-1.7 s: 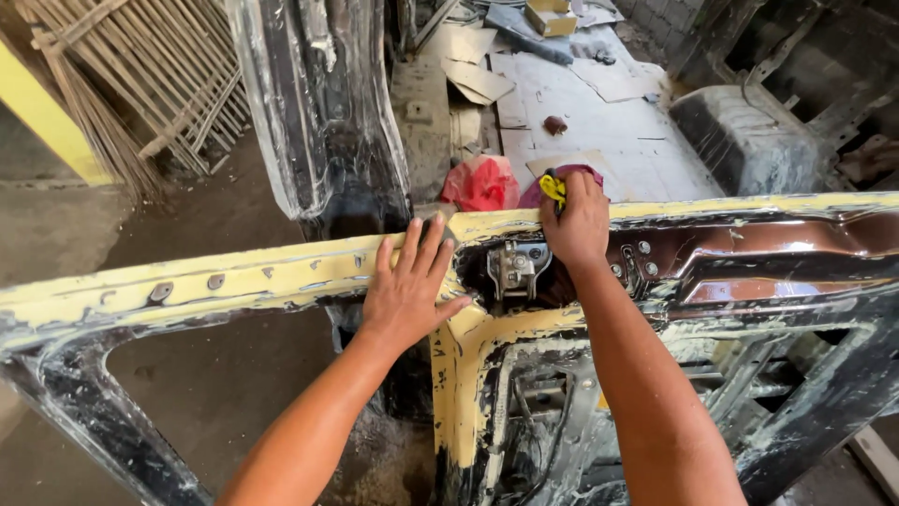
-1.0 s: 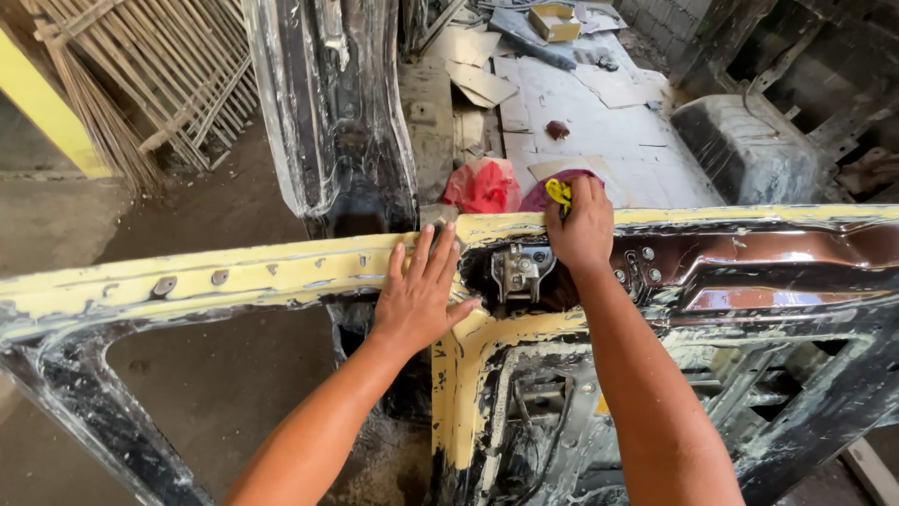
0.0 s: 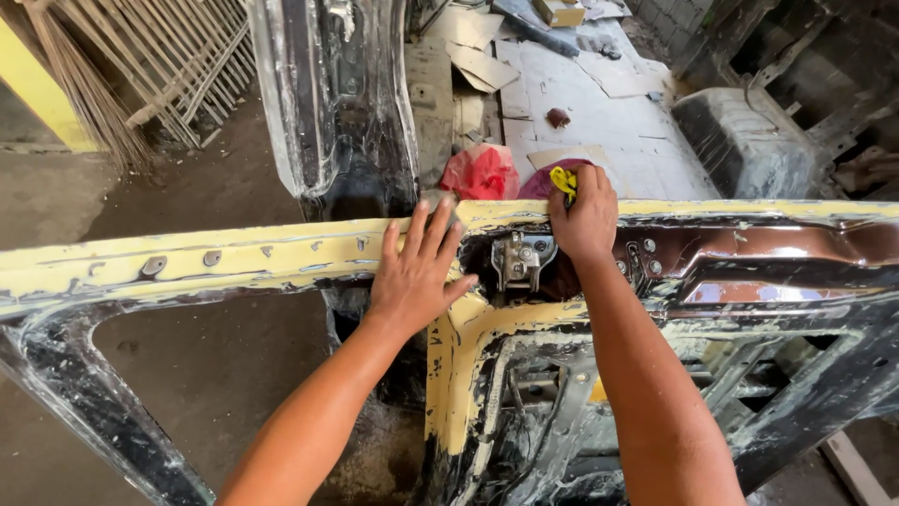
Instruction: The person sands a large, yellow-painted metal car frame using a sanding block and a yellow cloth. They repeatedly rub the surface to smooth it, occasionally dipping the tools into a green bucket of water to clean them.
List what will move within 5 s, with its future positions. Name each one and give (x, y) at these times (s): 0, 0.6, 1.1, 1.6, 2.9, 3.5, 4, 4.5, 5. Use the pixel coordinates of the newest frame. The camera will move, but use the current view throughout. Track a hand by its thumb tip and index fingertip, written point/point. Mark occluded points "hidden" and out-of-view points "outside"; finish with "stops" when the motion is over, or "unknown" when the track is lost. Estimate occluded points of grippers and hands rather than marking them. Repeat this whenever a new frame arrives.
grey sandpaper with yellow backing: (444, 216) (455, 211) (436, 231) (453, 210) (449, 193) (452, 193) (452, 214) (457, 196) (454, 217)
left hand: (475, 282)/(456, 227) (483, 265)/(463, 212) (443, 246)/(441, 221) (458, 219)/(449, 198) (454, 202)/(447, 197) (455, 199)/(450, 198) (453, 218)/(447, 212) (461, 205)/(448, 199) (458, 221)/(444, 212)

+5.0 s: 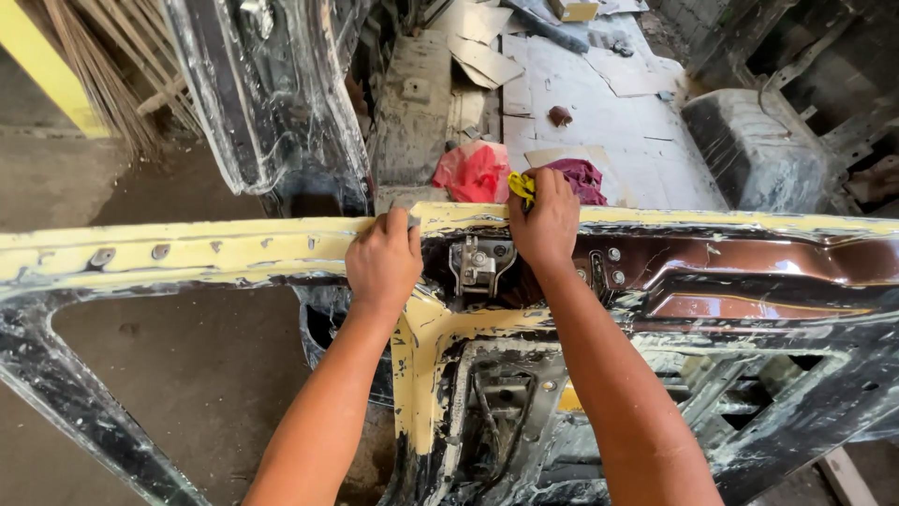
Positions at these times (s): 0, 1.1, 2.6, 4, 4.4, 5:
grey sandpaper with yellow backing: (410, 221) (391, 221) (388, 220) (396, 229) (384, 219) (397, 225)
left hand: (415, 225)/(399, 215) (402, 225)/(379, 227) (397, 228)/(371, 236) stops

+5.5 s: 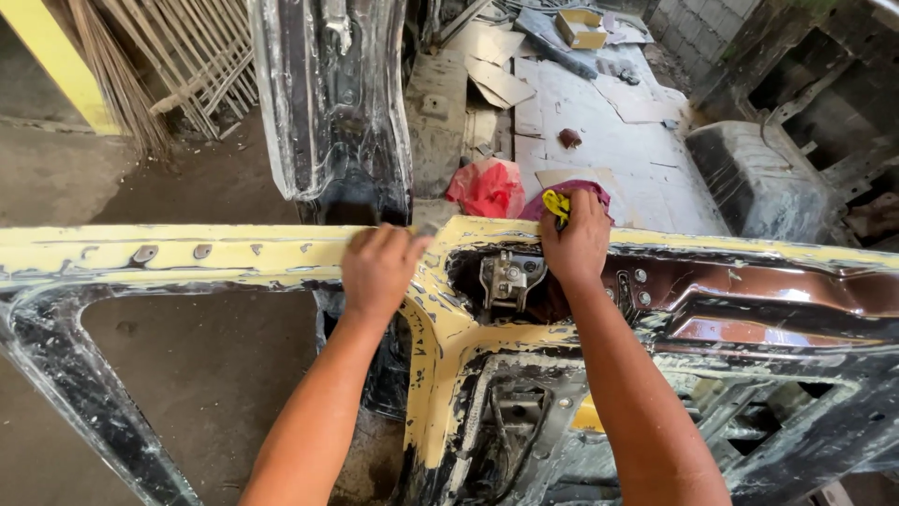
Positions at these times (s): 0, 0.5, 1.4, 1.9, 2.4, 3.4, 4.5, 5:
yellow and dark grey cloth: (555, 205) (554, 206) (554, 206) (555, 205) (554, 205) (553, 206) (552, 204) (439, 204)
grey sandpaper with yellow backing: (424, 232) (408, 229) (423, 228) (431, 237) (385, 231) (433, 238) (436, 228) (367, 235)
left hand: (433, 243)/(410, 251) (427, 240)/(405, 248) (432, 238)/(407, 249) (436, 242)/(412, 250) (408, 236)/(384, 244) (439, 248)/(415, 248) (442, 237)/(419, 234) (381, 235)/(357, 243)
right hand: (549, 212)/(564, 202) (549, 211)/(563, 203) (548, 215)/(562, 203) (549, 214)/(564, 203) (548, 214)/(566, 206) (547, 214)/(561, 203) (547, 212)/(559, 199) (432, 216)/(451, 198)

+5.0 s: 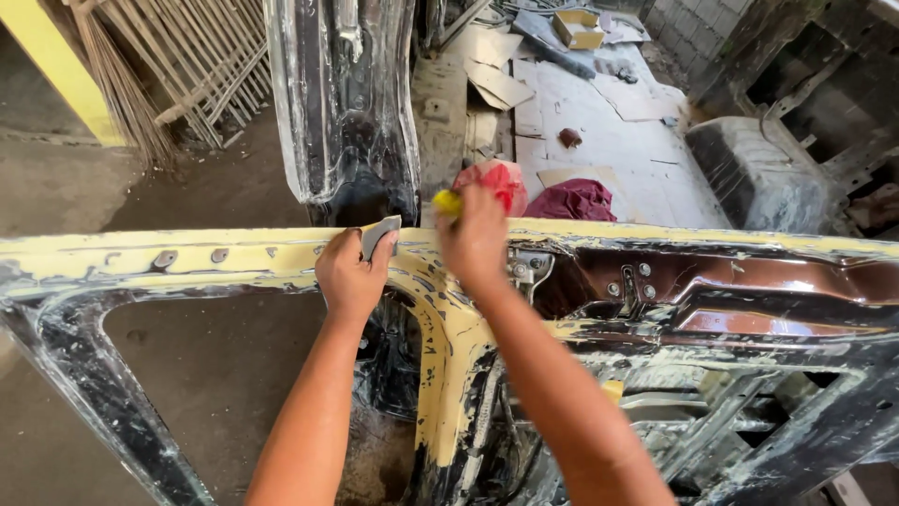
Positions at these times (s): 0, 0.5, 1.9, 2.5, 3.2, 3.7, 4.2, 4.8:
yellow and dark grey cloth: (448, 202) (446, 254) (497, 326) (596, 397) outside outside outside outside
grey sandpaper with yellow backing: (379, 233) (369, 233) (379, 249) (555, 380) outside outside outside hidden
left hand: (393, 233)/(370, 241) (385, 233)/(371, 231) (397, 248)/(384, 245) (555, 367)/(560, 362) outside outside outside outside
right hand: (441, 214)/(460, 196) (440, 284)/(437, 254) (487, 346)/(500, 325) (625, 395)/(621, 375) outside outside outside outside

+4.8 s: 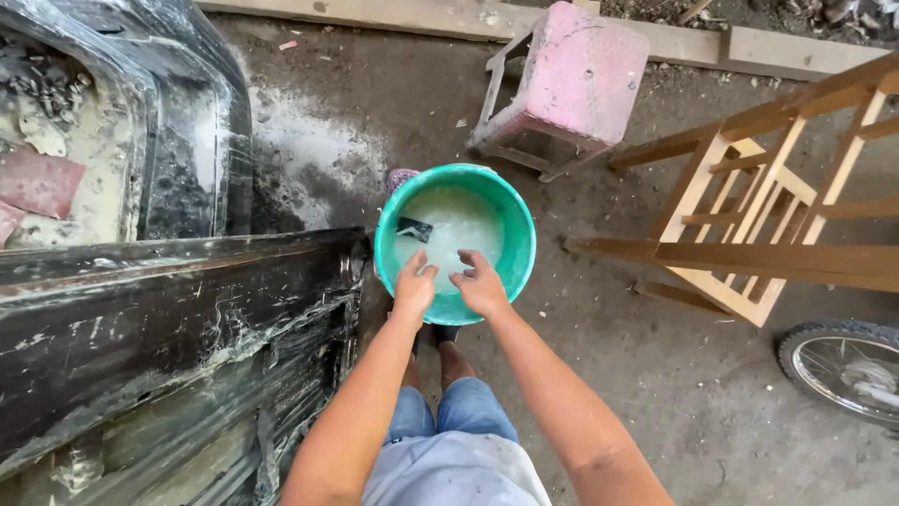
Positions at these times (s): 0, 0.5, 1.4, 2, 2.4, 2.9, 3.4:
yellow and dark grey cloth: (470, 262) (465, 239) (466, 257) (460, 260) (432, 255) (431, 251) (495, 253)
grey sandpaper with yellow backing: hidden hidden (462, 230) (460, 234) (459, 210) (462, 232) hidden
black sanding block: (414, 228) (414, 228) (414, 228) (414, 228) (444, 228) (461, 226) (477, 223)
left hand: (435, 266)/(423, 250) (437, 265)/(431, 261) (440, 268)/(435, 228) (447, 273)/(432, 227) (445, 272)/(438, 260) (444, 271)/(438, 262) (515, 271)/(515, 256)
right hand: (451, 274)/(462, 250) (437, 259)/(447, 225) (462, 265)/(466, 242) (470, 231)/(459, 233) (475, 223)/(462, 205) (471, 243)/(457, 231) (448, 250)/(448, 241)

